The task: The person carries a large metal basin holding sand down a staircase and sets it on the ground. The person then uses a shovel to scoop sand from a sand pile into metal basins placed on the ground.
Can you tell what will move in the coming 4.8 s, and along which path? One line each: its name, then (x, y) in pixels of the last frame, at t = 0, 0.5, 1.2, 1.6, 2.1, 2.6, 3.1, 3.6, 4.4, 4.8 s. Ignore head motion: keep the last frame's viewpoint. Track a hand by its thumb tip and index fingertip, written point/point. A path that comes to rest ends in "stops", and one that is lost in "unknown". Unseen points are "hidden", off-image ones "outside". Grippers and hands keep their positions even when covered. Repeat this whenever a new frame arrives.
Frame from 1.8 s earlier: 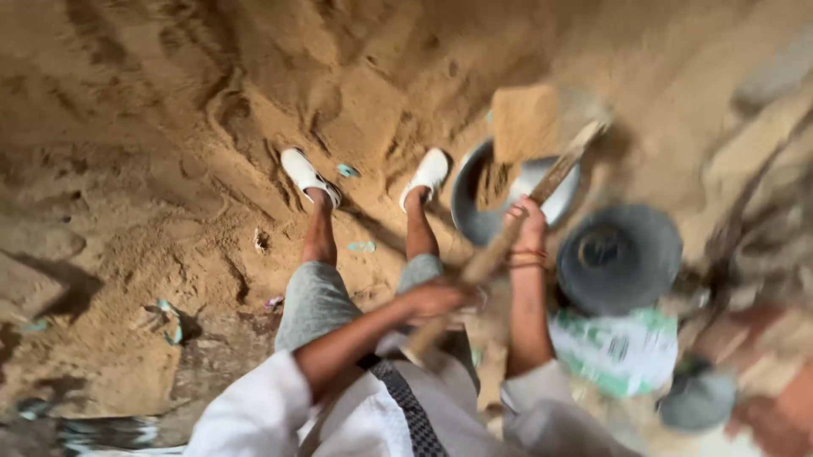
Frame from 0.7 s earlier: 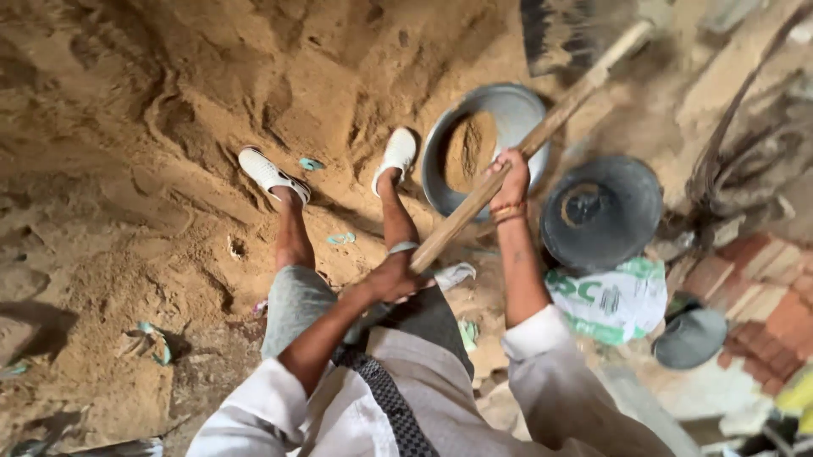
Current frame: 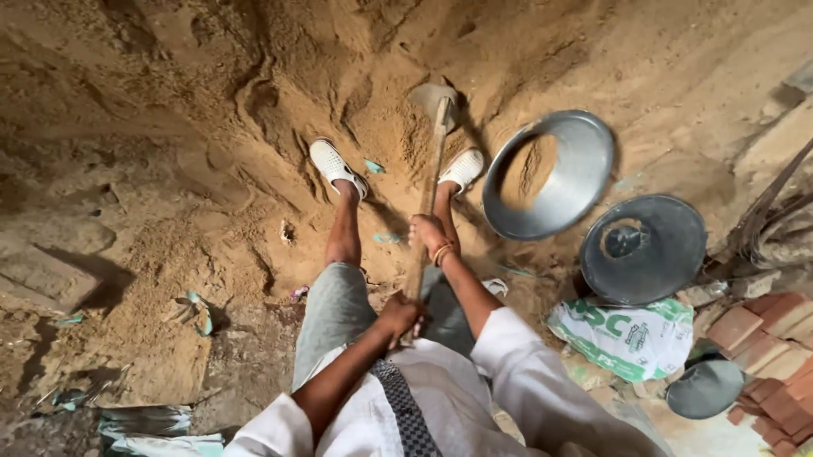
wooden-handled hoe-style shovel: (429, 188) (473, 166) (569, 222) (541, 175) (422, 78) (410, 101) (439, 123) (508, 158) (538, 163) (388, 50)
left hand: (424, 311)/(423, 316) (457, 219)/(464, 236) (588, 205)/(584, 217) (530, 139)/(524, 148) (441, 107)/(436, 120) (466, 169)/(467, 176) (460, 160)/(463, 172) (493, 119)/(490, 130) (516, 127)/(513, 130) (392, 132)/(394, 139)
right hand: (409, 218)/(410, 222) (460, 178)/(466, 183) (604, 343)/(617, 326) (601, 314)/(610, 292) (496, 254)/(502, 234) (473, 235)/(482, 216) (458, 228)/(458, 223) (579, 317)/(565, 292) (606, 326)/(608, 299) (490, 258)/(477, 226)

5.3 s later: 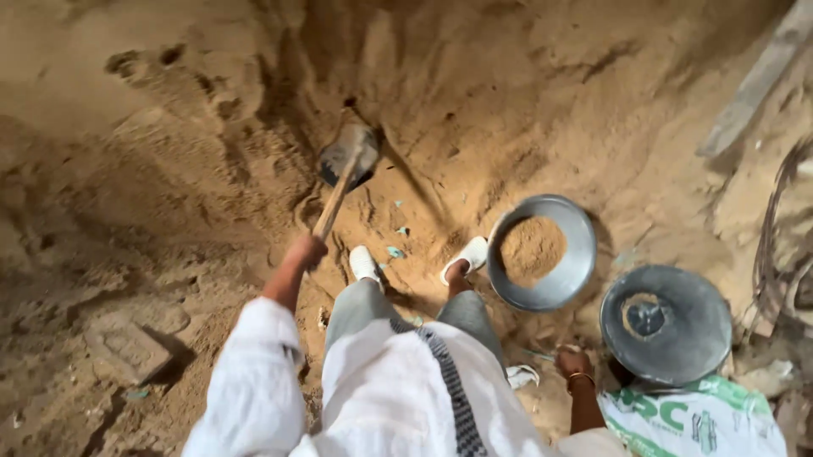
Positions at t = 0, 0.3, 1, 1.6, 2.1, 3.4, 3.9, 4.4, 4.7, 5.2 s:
wooden-handled hoe-style shovel: (340, 188) (345, 205) (358, 207) (360, 159) (377, 104) (426, 266) (454, 228) (442, 144) (417, 138) (427, 198)
left hand: (327, 248)/(323, 255) (308, 230)/(305, 219) (318, 246)/(312, 248) (313, 180)/(305, 175) (351, 94)/(347, 101) (364, 183)/(377, 177) (395, 175)/(395, 173) (349, 91)/(351, 88) (315, 49)/(327, 49) (371, 78)/(376, 88)
right hand: (558, 343)/(558, 350) (523, 293)/(523, 290) (496, 351)/(491, 354) (480, 318)/(482, 313) (344, 339)/(343, 337) (419, 258)/(417, 258) (436, 214)/(434, 221) (428, 127)/(424, 133) (411, 130)/(404, 132) (412, 201)/(405, 195)

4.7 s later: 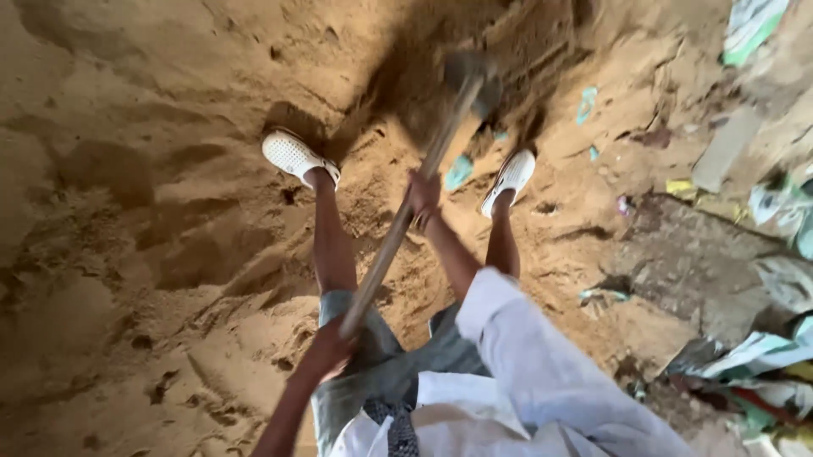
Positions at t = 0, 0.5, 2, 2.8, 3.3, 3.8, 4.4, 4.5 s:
wooden-handled hoe-style shovel: (427, 171) (518, 168) (634, 131) (476, 263) (588, 163) (627, 103) (478, 158) (476, 161)
left hand: (358, 337)/(350, 312) (388, 295)/(389, 270) (529, 260)/(525, 244) (365, 380)/(363, 345) (471, 274)/(471, 247) (552, 228)/(536, 211) (411, 303)/(399, 285) (409, 305)/(397, 288)
right hand: (409, 167)/(413, 179) (501, 158)/(492, 167) (585, 143)/(585, 150) (434, 277)/(430, 283) (546, 157)/(537, 166) (580, 120)/(579, 124) (447, 165)/(447, 175) (446, 165)/(447, 175)

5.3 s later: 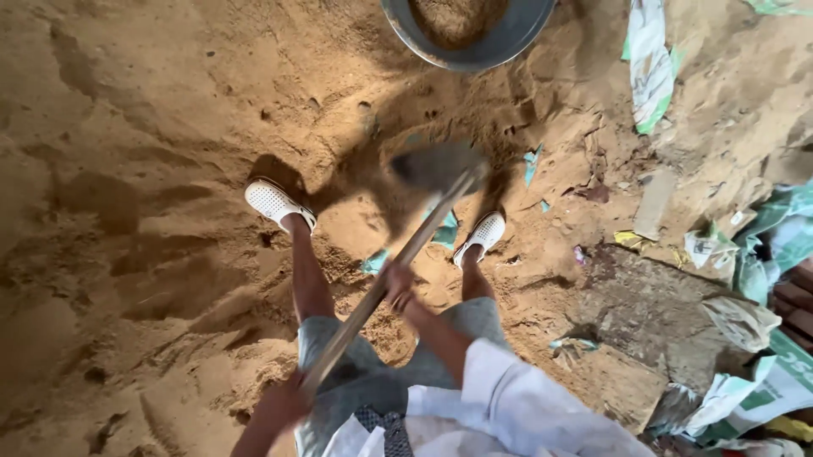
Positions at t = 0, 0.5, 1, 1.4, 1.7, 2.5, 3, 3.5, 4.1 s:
wooden-handled hoe-style shovel: (413, 248) (509, 119) (424, 127) (423, 132) (429, 186) (505, 249) (384, 276) (371, 280) (367, 255)
left hand: (307, 396)/(301, 373) (449, 197)/(438, 183) (356, 248)/(347, 234) (368, 265)/(358, 248) (349, 329)/(345, 300) (419, 396)/(411, 367) (365, 367)/(345, 345) (351, 347)/(320, 342) (334, 334)/(316, 329)
right hand: (390, 259)/(384, 267) (488, 122)/(485, 128) (389, 153)/(390, 163) (407, 155)/(410, 164) (404, 206)/(402, 219) (461, 247)/(468, 257) (494, 300)/(461, 272) (633, 316)/(637, 326) (701, 271)/(688, 259)

